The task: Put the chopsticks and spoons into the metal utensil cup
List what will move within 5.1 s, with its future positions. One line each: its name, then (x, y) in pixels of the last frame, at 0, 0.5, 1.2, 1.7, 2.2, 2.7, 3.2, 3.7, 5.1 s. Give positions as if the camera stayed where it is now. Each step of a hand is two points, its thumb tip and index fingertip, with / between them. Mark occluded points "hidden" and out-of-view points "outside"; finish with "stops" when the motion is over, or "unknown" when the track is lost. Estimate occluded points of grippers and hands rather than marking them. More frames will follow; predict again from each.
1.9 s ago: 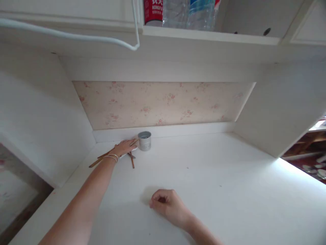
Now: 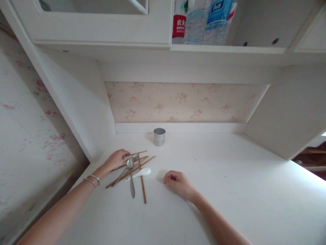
metal utensil cup: (159, 137) (159, 137) (160, 138) (166, 164) stops
wooden chopstick: (131, 154) (124, 157) (124, 157) (124, 157) (130, 154) (130, 151) (142, 131) (161, 142) (165, 146)
left hand: (124, 155)/(130, 155) (150, 175)/(153, 176) (149, 184)/(152, 187) (151, 182)/(154, 185) (128, 154)/(130, 154) (126, 152)/(126, 155) (144, 130)/(144, 127) (164, 144)/(163, 144) (162, 149)/(161, 147)
right hand: (165, 179)/(165, 183) (160, 152)/(162, 142) (162, 140)/(163, 139) (170, 168)/(169, 166) (173, 175)/(171, 167) (177, 170)/(175, 166) (178, 165)/(176, 163) stops

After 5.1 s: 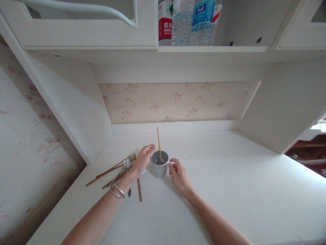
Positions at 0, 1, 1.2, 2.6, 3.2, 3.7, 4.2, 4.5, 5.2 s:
wooden chopstick: (115, 168) (115, 168) (109, 171) (168, 153) (174, 143) (167, 147) (166, 148) stops
left hand: (155, 148)/(156, 146) (164, 174)/(157, 159) (164, 175)/(157, 158) (167, 180)/(164, 161) (168, 181)/(164, 162) (168, 182)/(163, 161) stops
right hand: (171, 164)/(168, 162) (105, 179)/(108, 178) (111, 175)/(113, 173) (169, 162)/(162, 154) (171, 153)/(169, 150) (167, 155)/(164, 152) (166, 157)/(163, 155) stops

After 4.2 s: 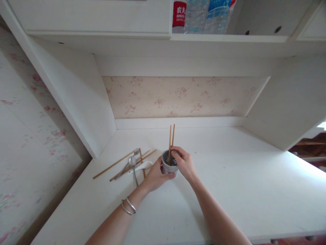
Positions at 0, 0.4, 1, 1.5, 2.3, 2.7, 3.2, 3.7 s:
wooden chopstick: (115, 163) (115, 163) (115, 163) (115, 163) (116, 152) (106, 137) (152, 132) (167, 143)
left hand: (176, 176)/(170, 155) (176, 176)/(171, 155) (175, 178)/(171, 156) (141, 153)/(142, 150) (114, 156)/(116, 152) (112, 144)/(111, 140) (156, 138)/(154, 135) (167, 150)/(167, 149)

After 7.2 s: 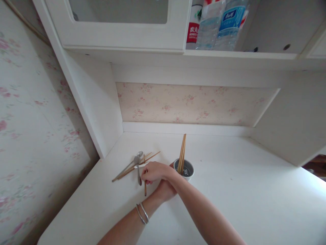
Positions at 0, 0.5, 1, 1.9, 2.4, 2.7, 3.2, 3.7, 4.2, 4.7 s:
wooden chopstick: (145, 177) (145, 181) (161, 175) (190, 151) (187, 153) stops
wooden chopstick: (134, 165) (134, 165) (134, 165) (134, 165) (134, 165) (134, 165) (134, 165) (134, 165) (138, 161) (143, 159)
metal spoon: (138, 169) (138, 169) (138, 169) (138, 169) (138, 169) (138, 169) (138, 169) (138, 169) (138, 169) (142, 155)
right hand: (146, 179)/(144, 184) (144, 183)/(145, 189) (162, 182)/(159, 182) (188, 157)/(186, 156) (186, 158)/(186, 156) (186, 158)/(186, 157) (187, 157)/(184, 157) (188, 157)/(182, 159) stops

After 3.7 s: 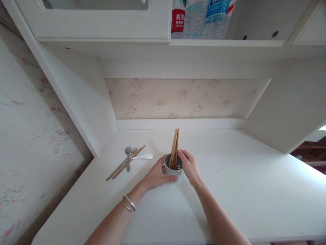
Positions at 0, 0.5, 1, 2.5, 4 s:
wooden chopstick: (127, 162) (131, 158) (136, 155) (138, 155) (152, 142)
wooden chopstick: (129, 162) hidden hidden (135, 170) hidden
metal spoon: (128, 159) (128, 159) (134, 152) (139, 158) (133, 152)
left hand: (175, 174)/(172, 155) (129, 156)/(127, 158) (136, 157)/(134, 158) (138, 159)/(136, 164) (152, 142)/(153, 138)

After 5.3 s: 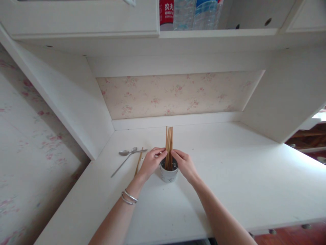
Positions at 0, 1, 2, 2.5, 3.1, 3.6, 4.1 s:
metal utensil cup: (169, 170) (169, 170) hidden hidden (168, 163) (171, 162) (171, 162)
wooden chopstick: (139, 163) (139, 163) (136, 171) (133, 170) (172, 133) (179, 140) (175, 144)
right hand: (173, 151)/(167, 151) (174, 149)/(168, 150) (127, 170)/(130, 165) (133, 169)/(133, 175) (170, 139)/(177, 124) (178, 145)/(176, 143) (178, 148)/(175, 147)

